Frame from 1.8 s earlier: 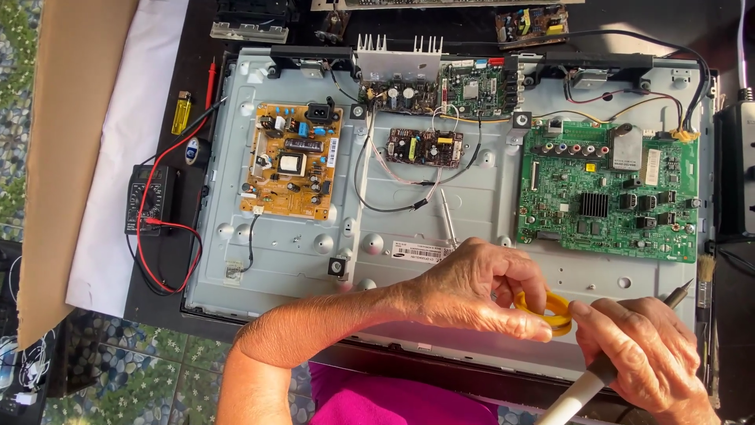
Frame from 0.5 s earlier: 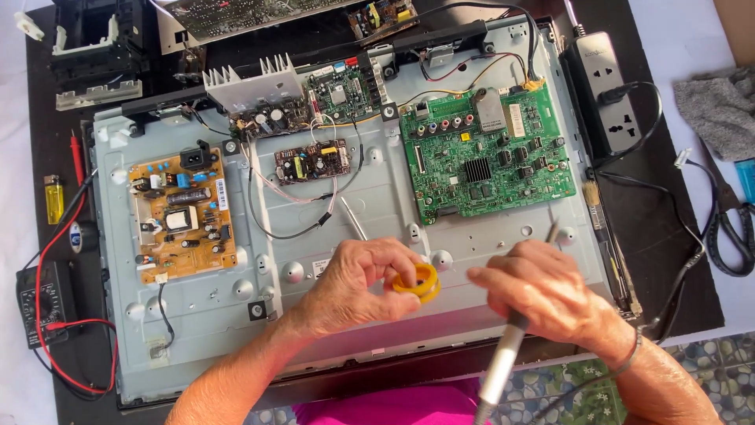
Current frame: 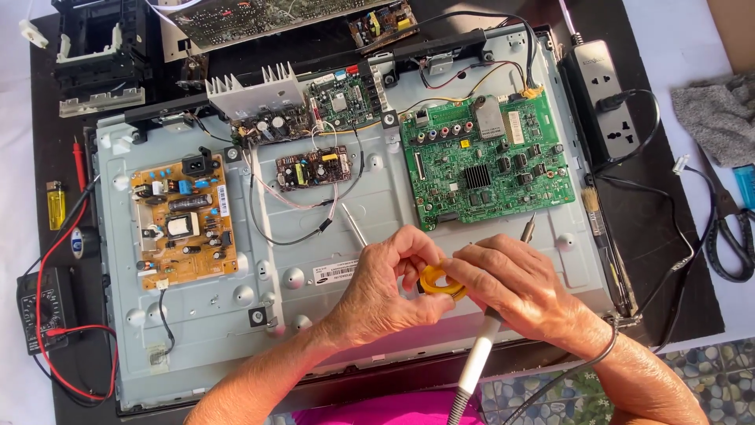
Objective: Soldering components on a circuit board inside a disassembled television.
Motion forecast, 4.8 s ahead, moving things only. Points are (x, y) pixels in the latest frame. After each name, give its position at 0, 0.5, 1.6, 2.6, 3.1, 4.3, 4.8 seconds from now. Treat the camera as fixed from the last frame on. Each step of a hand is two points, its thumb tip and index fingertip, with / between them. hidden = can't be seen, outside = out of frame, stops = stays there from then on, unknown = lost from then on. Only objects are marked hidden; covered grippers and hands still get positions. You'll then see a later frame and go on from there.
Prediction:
yellow solder wire spool: (441, 283) (444, 281) (409, 253) (403, 208) stops
white-handled soldering iron: (486, 335) (496, 328) (477, 295) (580, 240) (546, 241) (519, 247) (507, 260)
left hand: (453, 304)/(438, 267) (451, 310)/(438, 268) (405, 266)/(405, 253) (402, 221)/(400, 213) (403, 214)/(399, 206) stops
right hand: (466, 287)/(446, 269) (466, 270)/(448, 260) (457, 238)/(450, 248) (530, 228)/(525, 201) (479, 228)/(481, 205) (464, 229)/(479, 215) (457, 242)/(467, 230)

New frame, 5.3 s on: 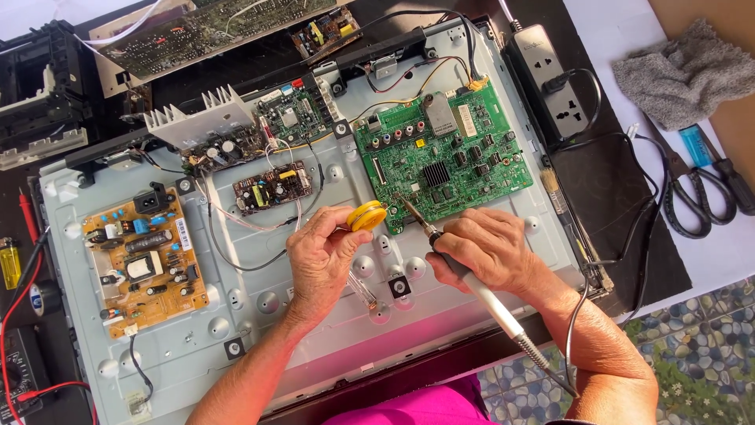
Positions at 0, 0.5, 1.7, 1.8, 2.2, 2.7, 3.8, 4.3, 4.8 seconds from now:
white-handled soldering iron: (474, 283) (472, 297) (466, 297) (466, 297) (472, 298) (472, 298) (470, 296) (489, 289) (491, 300)
right hand: (430, 250)/(440, 250) (426, 263)/(433, 255) (427, 261)/(437, 261) (430, 259)/(438, 261) (432, 257)/(437, 260) (431, 258)/(438, 261) (429, 252)/(436, 261) (442, 257)/(451, 258) (442, 272)/(453, 272)

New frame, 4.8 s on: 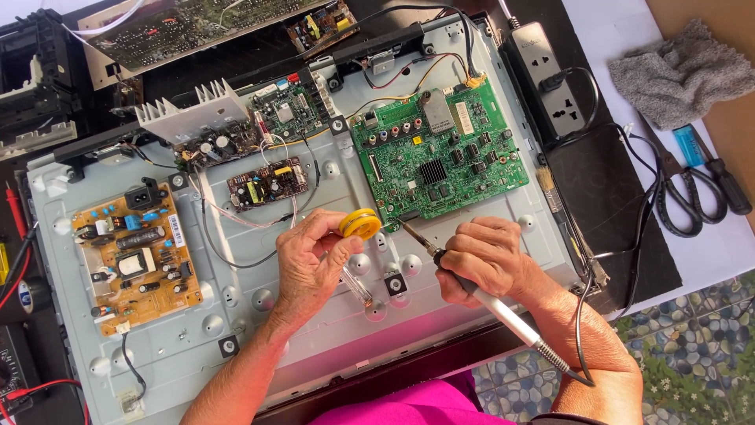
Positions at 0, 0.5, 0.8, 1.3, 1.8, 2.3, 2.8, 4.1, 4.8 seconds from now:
yellow solder wire spool: (361, 224) (363, 225) (363, 223) (359, 222) (359, 224) (359, 225) (360, 226) (415, 212) (506, 159)
white-handled soldering iron: (486, 299) (480, 303) (479, 304) (478, 302) (478, 303) (477, 302) (483, 305) (725, 171) (640, 166)
left hand: (360, 234)/(355, 231) (366, 233)/(359, 230) (364, 233)/(358, 229) (361, 233)/(354, 228) (360, 234)/(353, 230) (362, 235)/(354, 231) (361, 237)/(353, 232) (417, 228)/(409, 212) (505, 169)/(500, 158)
right hand: (437, 270)/(448, 270) (434, 270)/(444, 272) (432, 270)/(442, 272) (431, 272)/(442, 272) (430, 272)/(442, 272) (429, 271)/(441, 271) (432, 276)/(444, 275) (677, 163)/(651, 146) (592, 148)/(585, 155)

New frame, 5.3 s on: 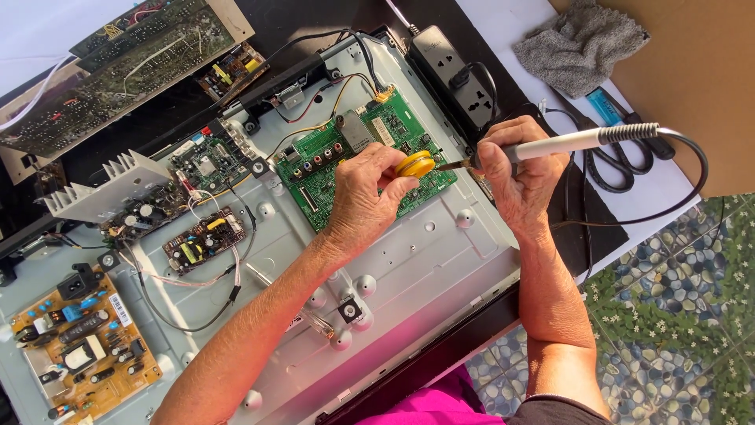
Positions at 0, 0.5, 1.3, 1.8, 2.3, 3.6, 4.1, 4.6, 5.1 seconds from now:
yellow solder wire spool: (414, 166) (412, 165) (404, 172) (404, 173) (404, 175) (400, 176) (403, 176) (422, 191) (416, 231)
white-handled soldering iron: (530, 150) (522, 151) (513, 160) (512, 161) (511, 161) (507, 168) (509, 169) (525, 199) (464, 248)
left hand: (418, 175)/(409, 168) (415, 175)/(406, 168) (407, 181)/(399, 173) (408, 183)/(400, 175) (408, 185)/(400, 176) (403, 185)/(395, 176) (406, 186)/(399, 177) (422, 202)/(416, 191) (406, 252)/(410, 224)
right hand: (480, 142)/(482, 147) (473, 143)/(474, 150) (463, 154)/(465, 156) (463, 155)/(464, 157) (461, 156)/(463, 159) (457, 161)/(462, 164) (460, 165)/(465, 166) (480, 187)/(470, 187) (426, 221)/(432, 208)

